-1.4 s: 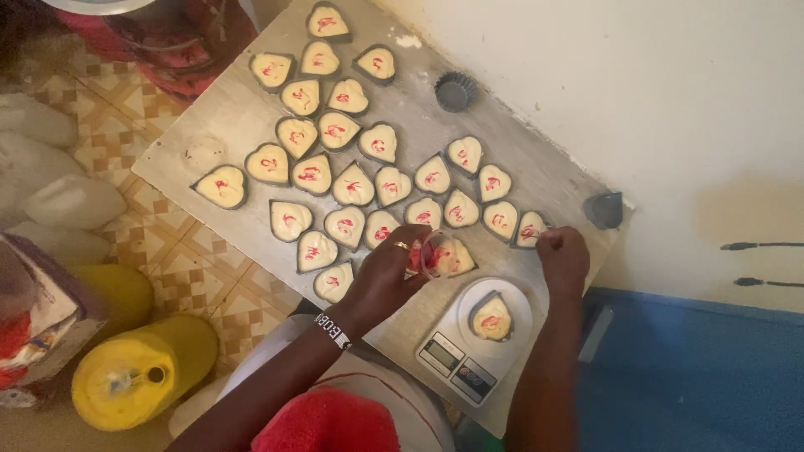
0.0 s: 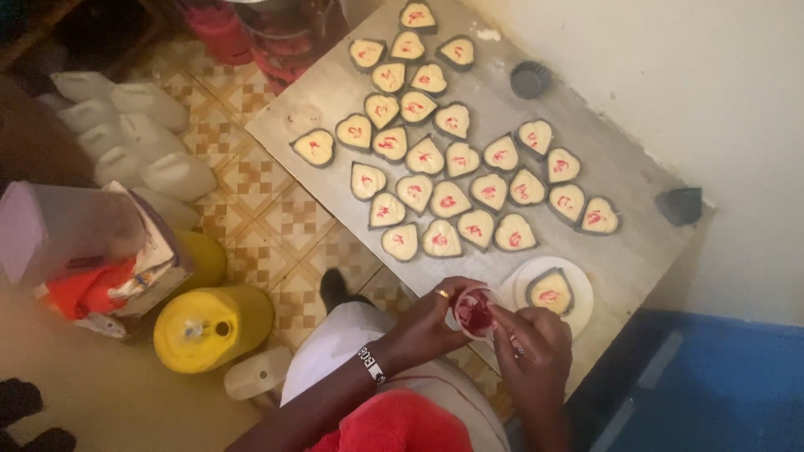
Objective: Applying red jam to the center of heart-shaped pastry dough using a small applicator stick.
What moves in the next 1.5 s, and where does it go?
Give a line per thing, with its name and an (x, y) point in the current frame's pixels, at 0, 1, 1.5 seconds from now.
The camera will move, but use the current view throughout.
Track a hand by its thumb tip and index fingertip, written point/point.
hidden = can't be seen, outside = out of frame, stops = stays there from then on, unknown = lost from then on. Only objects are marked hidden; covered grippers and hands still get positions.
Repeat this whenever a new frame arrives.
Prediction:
small clear cup of red jam: (475, 313) (94, 169) outside
round clear plastic lid: (301, 121) (292, 121) (68, 62)
left hand: (482, 339)/(482, 289) (108, 185)/(91, 149) outside
right hand: (493, 321)/(497, 301) (282, 136)/(292, 101) (61, 76)/(95, 41)

